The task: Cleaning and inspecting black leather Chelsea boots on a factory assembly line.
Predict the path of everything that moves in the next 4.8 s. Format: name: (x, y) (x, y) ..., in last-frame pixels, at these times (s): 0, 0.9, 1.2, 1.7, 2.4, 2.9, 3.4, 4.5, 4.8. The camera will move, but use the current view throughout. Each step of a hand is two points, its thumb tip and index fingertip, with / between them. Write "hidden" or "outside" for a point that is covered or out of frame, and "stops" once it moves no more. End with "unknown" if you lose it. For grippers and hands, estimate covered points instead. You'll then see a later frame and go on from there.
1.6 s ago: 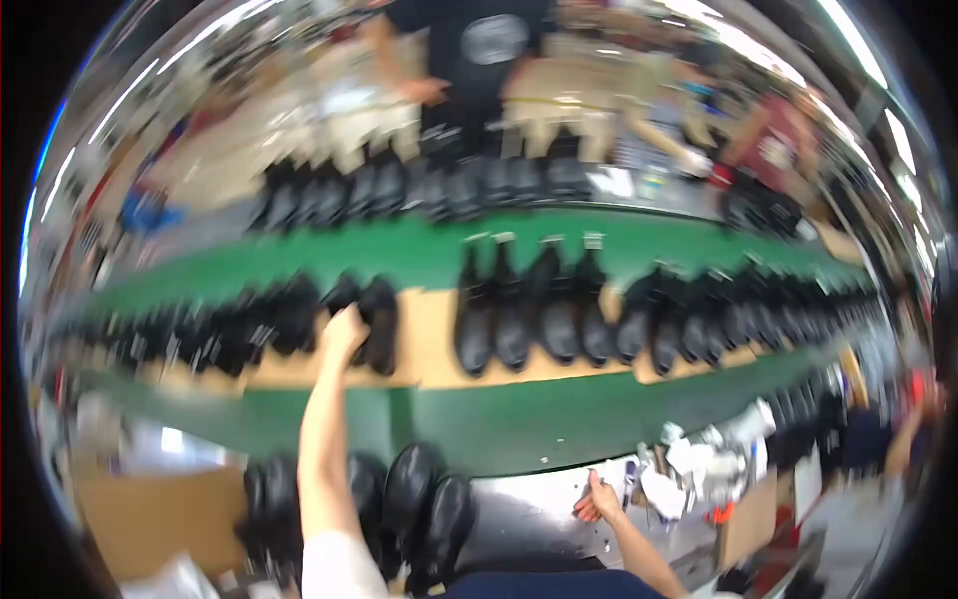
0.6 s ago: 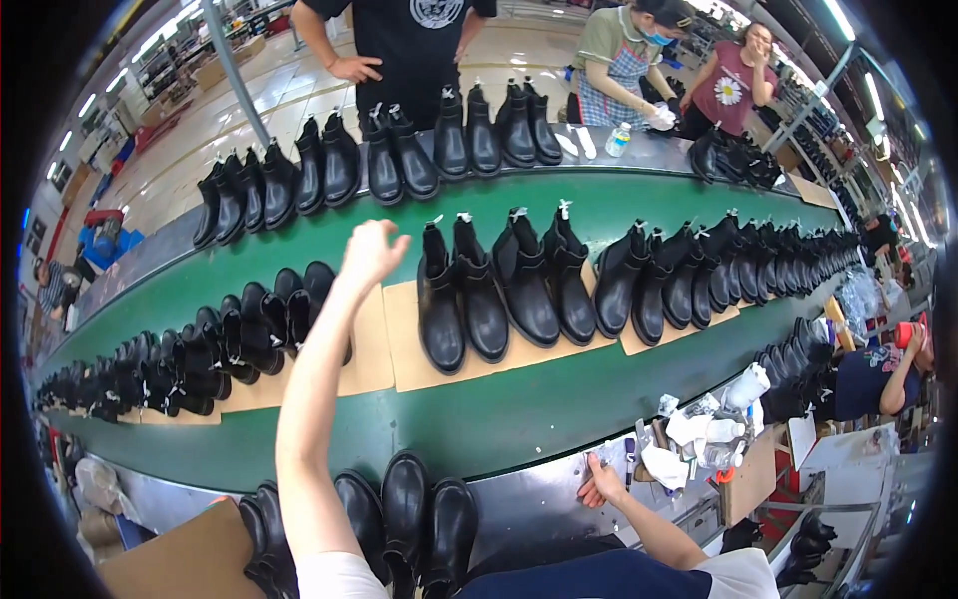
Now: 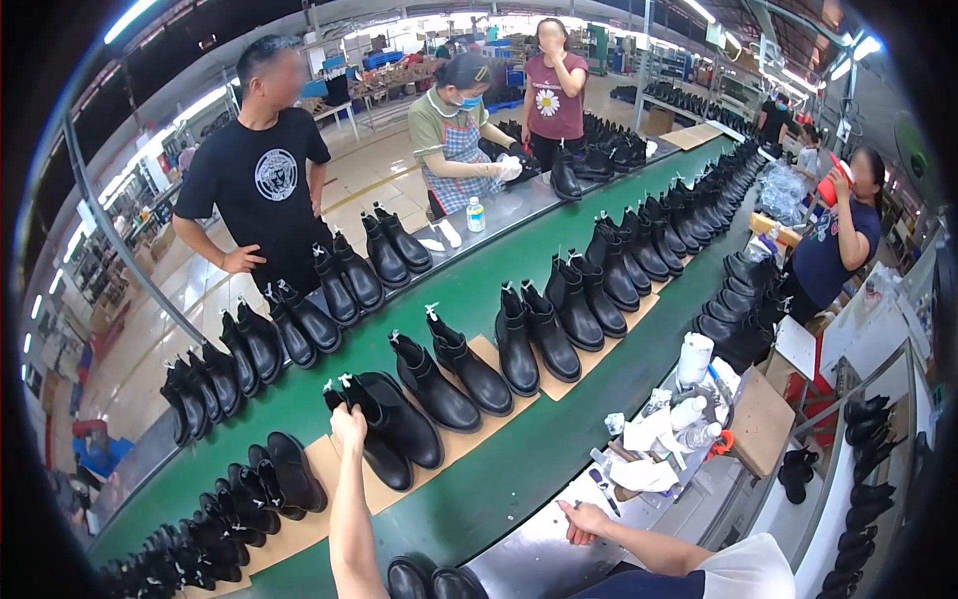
black leather Chelsea boot: (371, 442) (497, 551) (500, 563) (500, 562) (495, 552) (553, 548) (472, 546) (482, 547) (479, 558)
black leather Chelsea boot: (401, 422) (535, 528) (534, 538) (532, 538) (537, 529) (570, 517) (520, 544) (527, 521) (555, 519)
left hand: (356, 406)/(351, 413) (538, 583)/(543, 578) (554, 594)/(565, 582) (474, 578)/(472, 569) (467, 560)/(486, 547) (478, 562)/(513, 543) (460, 562)/(491, 548) (475, 567)/(462, 547) (462, 583)/(481, 565)
right hand: (561, 503)/(571, 537) (566, 482)/(566, 510) (562, 486)/(561, 515) (559, 499)/(557, 517) (544, 526)/(538, 503) (565, 499)/(527, 526) (565, 478)/(540, 486) (549, 495)/(532, 485) (549, 474)/(529, 495)

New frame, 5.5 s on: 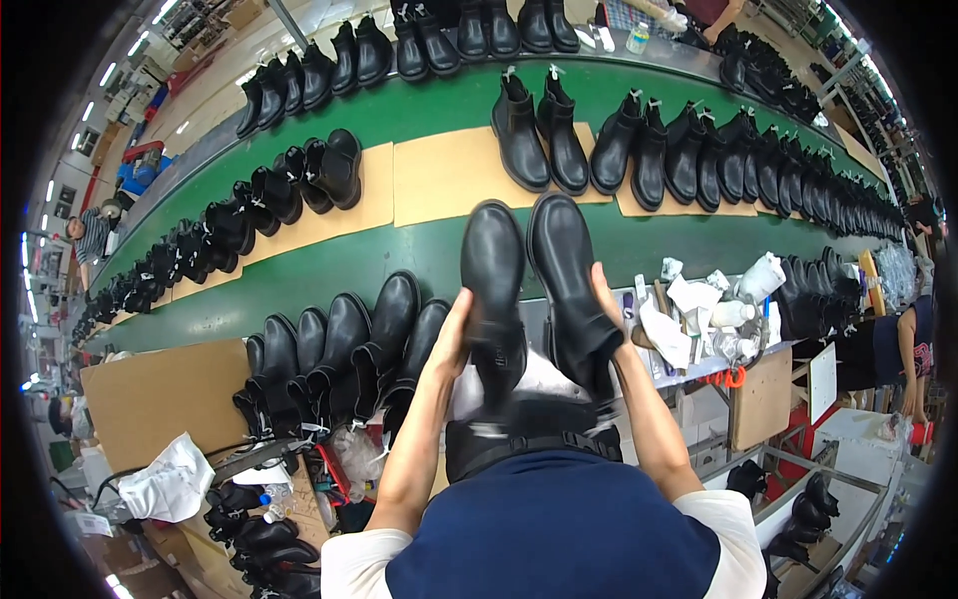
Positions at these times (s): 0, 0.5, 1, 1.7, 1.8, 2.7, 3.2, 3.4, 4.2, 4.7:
black leather Chelsea boot: (494, 297) (508, 250) (501, 233) (502, 313) (505, 331) (452, 247) (487, 279) (487, 297) (481, 274) (503, 286)
black leather Chelsea boot: (573, 292) (569, 250) (551, 227) (556, 311) (557, 328) (565, 331) stops
left hand: (478, 300)/(481, 289) (469, 256)/(490, 260) (465, 249)/(479, 265) (479, 312)/(498, 311) (485, 320)/(496, 321) (450, 252)/(466, 247) (464, 293)/(491, 287) (458, 307)/(488, 301) (491, 311)/(444, 274) (503, 322)/(460, 273)
right hand: (601, 271)/(583, 289) (598, 252)/(576, 252) (588, 244)/(571, 257) (583, 298)/(559, 298) (575, 310)/(553, 315) (590, 318)/(583, 322) (485, 341)/(505, 266) (501, 347)/(502, 274) (507, 345)/(500, 299) (639, 313)/(642, 304)

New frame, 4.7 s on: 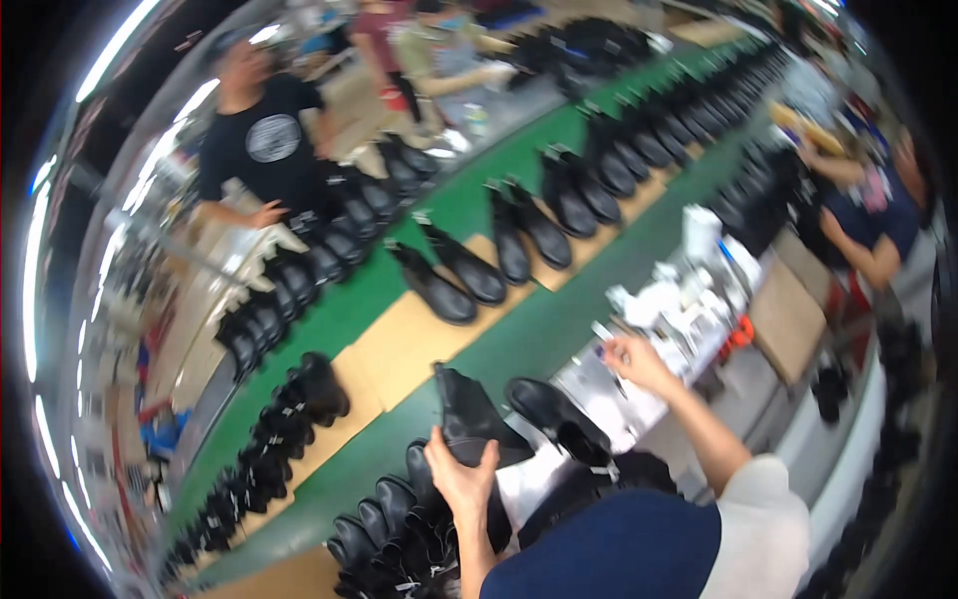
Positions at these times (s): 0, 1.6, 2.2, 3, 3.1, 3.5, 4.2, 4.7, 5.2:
black leather Chelsea boot: (473, 421) (491, 414) (506, 413) (510, 407) (511, 407) (511, 409) (499, 411) (485, 423) (494, 419)
white cleaning cloth: (656, 301) (652, 259) (637, 355) (696, 374) (724, 385) (700, 374) (681, 378) (552, 420) (556, 413)
left hand: (494, 444)/(439, 427) (518, 451)/(461, 432) (524, 450)/(472, 424) unknown
right hand: (612, 359)/(611, 348) (626, 250)/(622, 247) (624, 329)/(627, 325) (715, 364)/(711, 366) (728, 354)/(727, 350) (711, 355)/(711, 333) (659, 344)/(641, 311) (503, 423)/(484, 404) (515, 419)/(491, 398)

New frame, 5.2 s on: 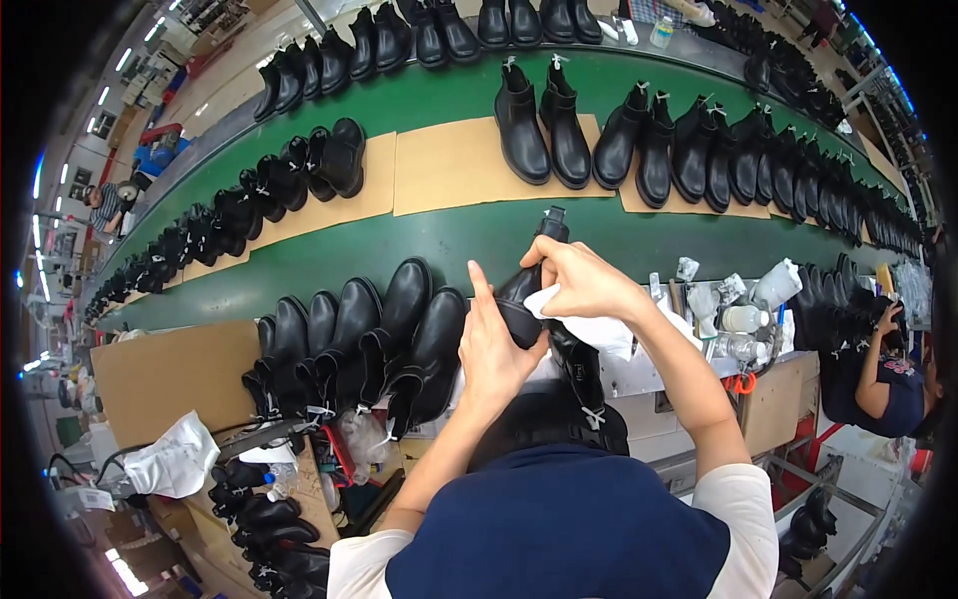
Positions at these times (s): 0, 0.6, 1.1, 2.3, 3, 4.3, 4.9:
black leather Chelsea boot: (527, 291) (516, 286) (501, 283) hidden (504, 284) (507, 279) (511, 280)
white cleaning cloth: (587, 325) (573, 328) (559, 323) (558, 309) stops
left hand: (543, 336)/(466, 266) (526, 332)/(452, 261) (512, 331)/(441, 257) unknown
right hand: (549, 304)/(536, 267) (534, 306)/(518, 267) (522, 300)/(497, 264) (522, 284)/(501, 250) (534, 283)/(509, 251) stops

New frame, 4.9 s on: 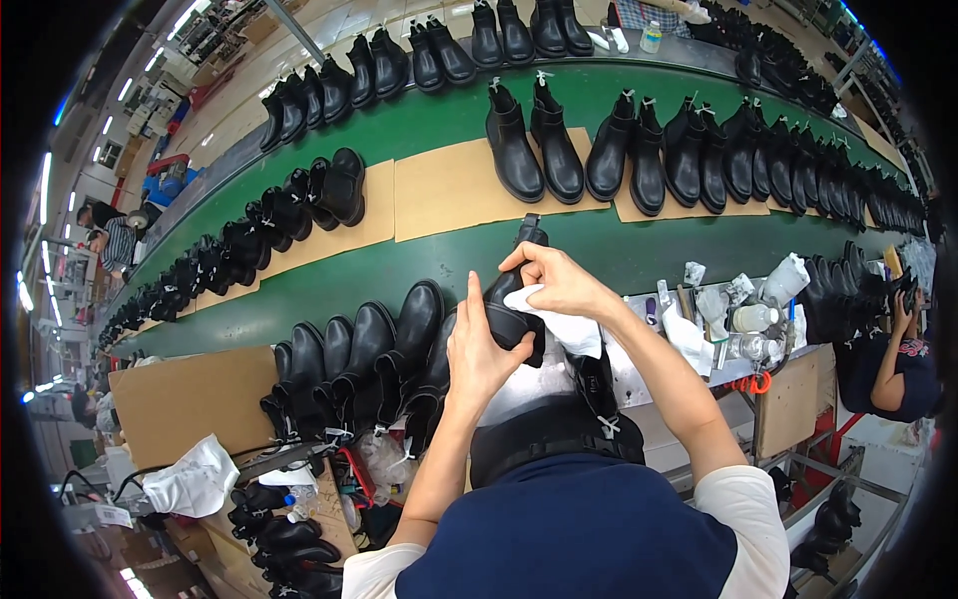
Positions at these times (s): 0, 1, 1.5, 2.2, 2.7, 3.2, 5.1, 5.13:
black leather Chelsea boot: (513, 298) (514, 304) (513, 303) (510, 304) (507, 303) (517, 303) (536, 297) (541, 297)
white cleaning cloth: (566, 325) (576, 327) (570, 325) (574, 333) (572, 334) (576, 324) (570, 342) (576, 343)
left hand: (524, 339)/(466, 272) (527, 344)/(470, 278) (528, 345)/(472, 277) (522, 347)/(468, 281) (517, 346)/(462, 278) (529, 343)/(473, 278) (547, 342)/(510, 273) (542, 343)/(505, 275)
right hand: (530, 304)/(507, 276) (537, 309)/(513, 279) (534, 305)/(510, 278) (534, 316)/(509, 286) (529, 322)/(500, 284) (536, 308)/(511, 279) (568, 318)/(539, 274) (565, 322)/(534, 275)

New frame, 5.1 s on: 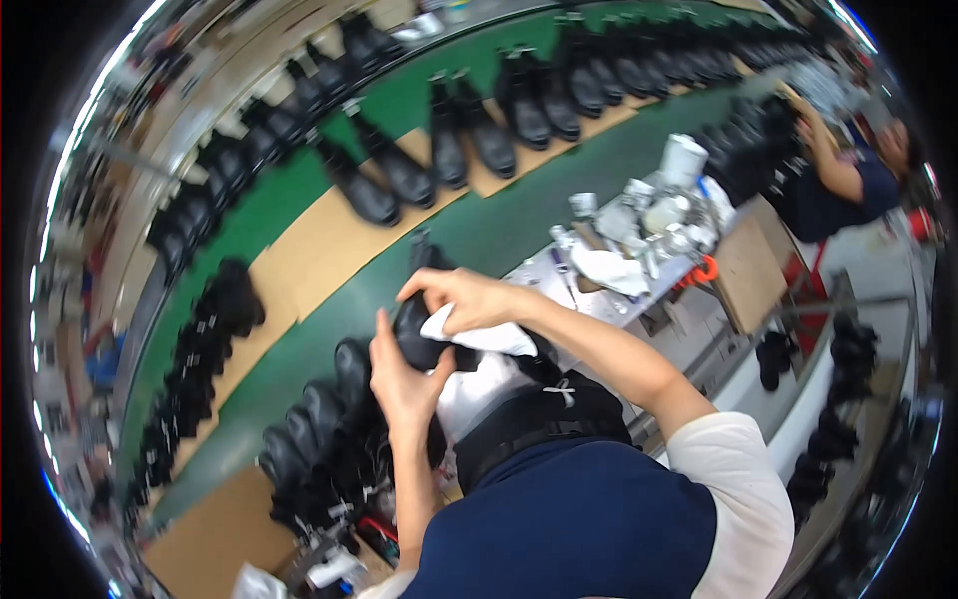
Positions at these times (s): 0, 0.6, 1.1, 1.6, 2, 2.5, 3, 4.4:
black leather Chelsea boot: (424, 314) (430, 310) (436, 302) (439, 296) (441, 301) (430, 305) (433, 300) (438, 304)
white cleaning cloth: (486, 335) (569, 318) stops
white cleaning cloth: (609, 270) (594, 263) (614, 260) (640, 245) (655, 213) (635, 231) (548, 289) (471, 337)
left hand: (447, 354)/(381, 313) (440, 357)/(379, 313) (439, 350)/(381, 304) (439, 344)/(382, 298) (446, 350)/(388, 302) (435, 349)/(378, 305) (445, 344)/(385, 307) (471, 355)/(405, 327)
right hand: (458, 325)/(408, 298) (596, 271)/(615, 258) (622, 236)/(618, 229) (646, 239)/(640, 227) (666, 205)/(669, 199) (643, 236)/(656, 213) (548, 265)/(523, 248) (450, 325)/(440, 303)

